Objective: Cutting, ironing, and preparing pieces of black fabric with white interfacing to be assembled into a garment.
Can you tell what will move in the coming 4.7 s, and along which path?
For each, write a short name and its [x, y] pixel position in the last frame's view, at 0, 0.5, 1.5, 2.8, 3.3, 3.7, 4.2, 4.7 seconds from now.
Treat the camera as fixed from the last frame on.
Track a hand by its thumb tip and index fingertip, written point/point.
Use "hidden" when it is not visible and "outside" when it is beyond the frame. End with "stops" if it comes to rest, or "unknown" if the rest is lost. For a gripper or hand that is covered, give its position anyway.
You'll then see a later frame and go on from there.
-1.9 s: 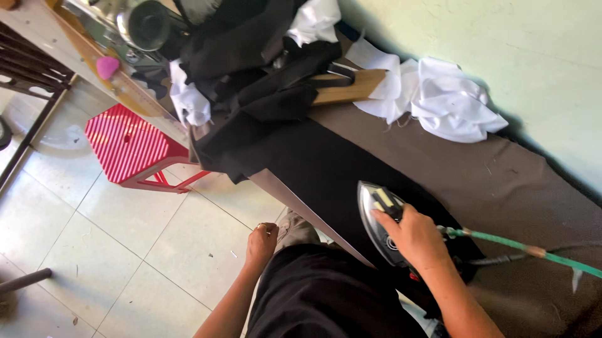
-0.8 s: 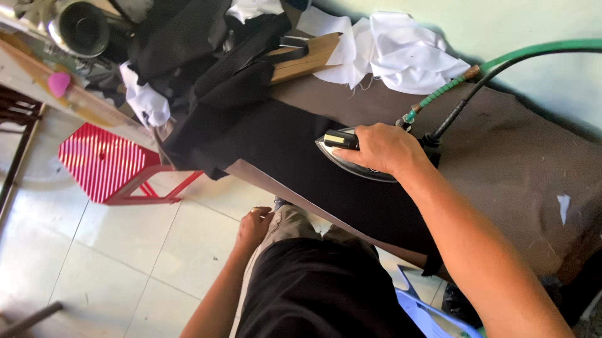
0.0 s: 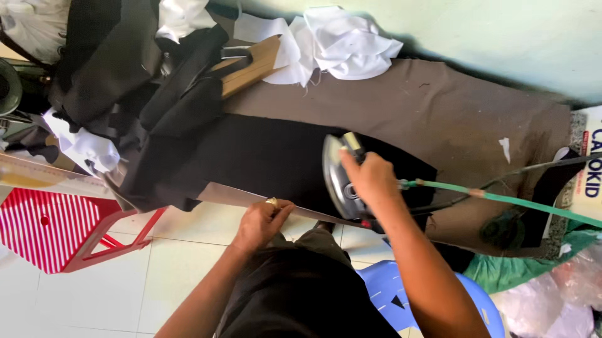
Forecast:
steam iron: [350, 180] [441, 189] [431, 216] [442, 198] [421, 191] [386, 206] [296, 186] [243, 158]
left hand: [292, 209]/[290, 208] [352, 239]/[349, 235] [387, 247]/[383, 242] [301, 163]/[284, 141] [240, 168]/[211, 147] [241, 173]/[209, 146] [228, 166]/[205, 145] [210, 167]/[189, 144]
right hand: [339, 157]/[361, 171] [444, 159]/[450, 190] [416, 221]/[431, 218] [432, 184]/[446, 186] [404, 193]/[422, 188] [361, 214]/[382, 205] [257, 187]/[285, 178] [201, 152]/[236, 155]

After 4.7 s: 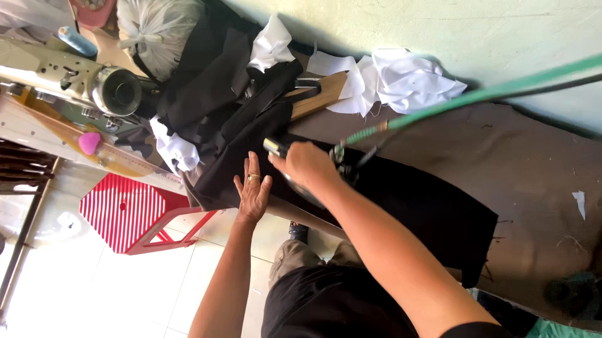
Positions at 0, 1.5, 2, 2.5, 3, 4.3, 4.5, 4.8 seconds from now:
steam iron: [303, 172] [415, 217] [306, 190] [391, 206] [469, 245] [426, 230] [475, 235] [501, 238]
wooden block: [317, 95] [317, 54] [258, 169] [295, 171] [423, 212] [301, 170] [362, 209] [411, 238]
left hand: [270, 176]/[255, 155] [324, 86]/[300, 53] [271, 178]/[249, 158] [307, 179]/[292, 156] [432, 229]/[419, 195] [301, 187]/[299, 162] [357, 224]/[367, 205] [405, 255]/[423, 242]
right hand: [270, 161]/[296, 168] [405, 189]/[421, 210] [275, 176]/[299, 181] [373, 180]/[395, 194] [469, 216]/[484, 237] [406, 209]/[419, 224] [472, 208]/[488, 225] [487, 227]/[508, 234]

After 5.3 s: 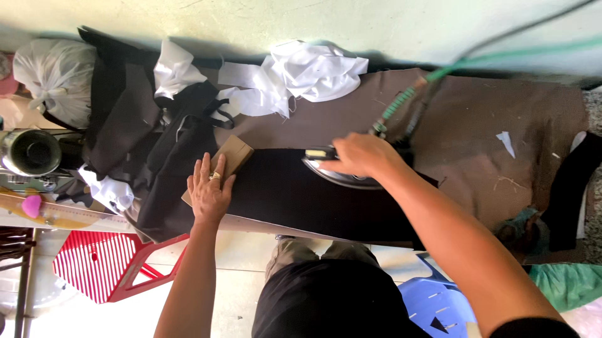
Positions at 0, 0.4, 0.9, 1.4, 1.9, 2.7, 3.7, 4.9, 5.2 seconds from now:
steam iron: [348, 167] [302, 171] [350, 208] [444, 188] [467, 209] [475, 245] [256, 161] [404, 209] [456, 157]
wooden block: [218, 171] [217, 172] [254, 191] [366, 219] [320, 165] [327, 180] [198, 188] [326, 221] [406, 234]
left hand: [235, 177]/[226, 156] [234, 177]/[223, 156] [265, 205]/[269, 181] [365, 233]/[376, 221] [331, 181]/[340, 160] [335, 197]/[347, 176] [214, 187]/[194, 177] [332, 237]/[341, 221] [407, 250]/[422, 237]
right hand: [318, 170]/[342, 158] [273, 175]/[301, 167] [338, 198]/[365, 205] [417, 164]/[440, 173] [433, 187]/[455, 203] [439, 216]/[460, 231] [228, 158]/[260, 150] [388, 191]/[412, 195] [439, 141]/[455, 146]

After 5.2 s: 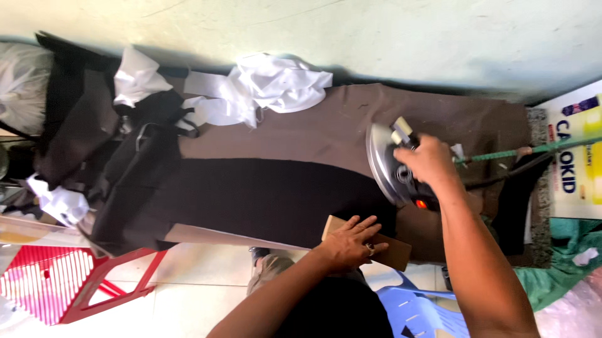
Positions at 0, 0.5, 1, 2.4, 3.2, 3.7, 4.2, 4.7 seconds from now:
steam iron: [399, 169] [426, 140] [425, 142] stops
wooden block: [367, 243] [279, 182] [167, 192] [189, 210] [345, 215] [205, 169] [265, 220] [322, 138]
left hand: [369, 260]/[382, 246] [290, 195]/[287, 175] [187, 191]/[167, 178] [187, 252]/[166, 239] [237, 228]/[210, 205] [199, 258]/[170, 246] [204, 238]/[175, 221] [218, 228]/[193, 209]
right hand: [393, 153]/[408, 159] [430, 152]/[436, 157] [427, 172]/[447, 173] [194, 232]/[188, 204] [343, 227]/[348, 204] [204, 187]/[200, 165] [266, 239]/[261, 216] [316, 155]/[323, 130]

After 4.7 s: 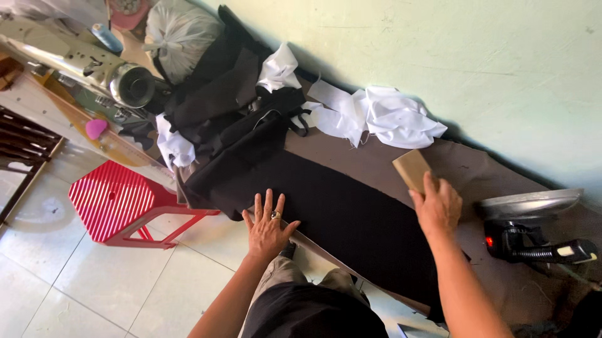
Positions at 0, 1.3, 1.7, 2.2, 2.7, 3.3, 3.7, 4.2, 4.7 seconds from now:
wooden block: [418, 178] [441, 183] stops
large black fabric panel: [315, 202] [315, 203] [326, 200] [349, 223] [398, 237] [381, 224] [374, 220] [399, 259] [435, 249]
narrow black fabric strip: [298, 122] [298, 122] [298, 122] [298, 122] [298, 122] [298, 122] [283, 135] [421, 169] [401, 134]
left hand: [298, 221]/[282, 194] [230, 201]/[241, 181] [237, 205]/[247, 190] [276, 214]/[268, 194] [324, 230]/[320, 212] [274, 165]/[273, 167] [292, 176]/[258, 162] [385, 223]/[384, 222] [363, 209]/[366, 199]
right hand: [411, 192]/[427, 173] [475, 274]/[478, 279] [480, 271]/[489, 274] unknown

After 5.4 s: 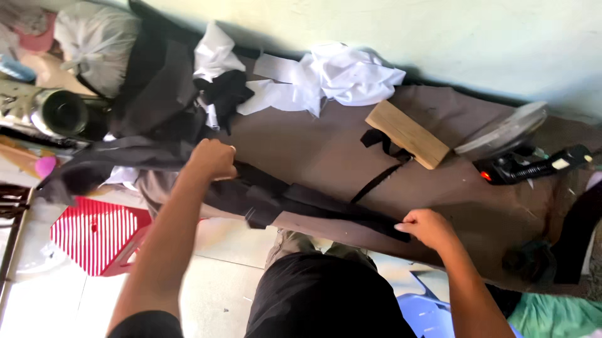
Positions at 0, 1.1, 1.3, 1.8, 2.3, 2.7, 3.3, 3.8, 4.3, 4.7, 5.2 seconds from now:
steam iron: [513, 150] [513, 150] [513, 150] [465, 192] [340, 207] [286, 198] [345, 211] [434, 229] [371, 215] [304, 188] [303, 207]
large black fabric panel: [240, 188] [238, 176] [237, 173] [237, 173] [237, 173] [237, 173] [237, 173] [237, 173] [239, 181] [233, 177] [233, 177]
left hand: [227, 169]/[227, 164] [299, 182]/[281, 157] [301, 184]/[285, 156] [351, 245]/[351, 214] [249, 194]/[224, 179] [224, 194]/[219, 202] [410, 278]/[417, 267] [269, 221]/[268, 221] [280, 232]/[278, 237] [256, 227]/[250, 235] [241, 197]/[216, 184]
right hand: [397, 227]/[404, 229] [407, 222]/[415, 219] [454, 206]/[467, 207] [474, 180]/[490, 208] [312, 206]/[338, 200] [249, 197]/[277, 190] [317, 209]/[333, 205] [423, 230]/[435, 221] [340, 223]/[362, 211] [270, 175]/[293, 173] [262, 203]/[292, 196]

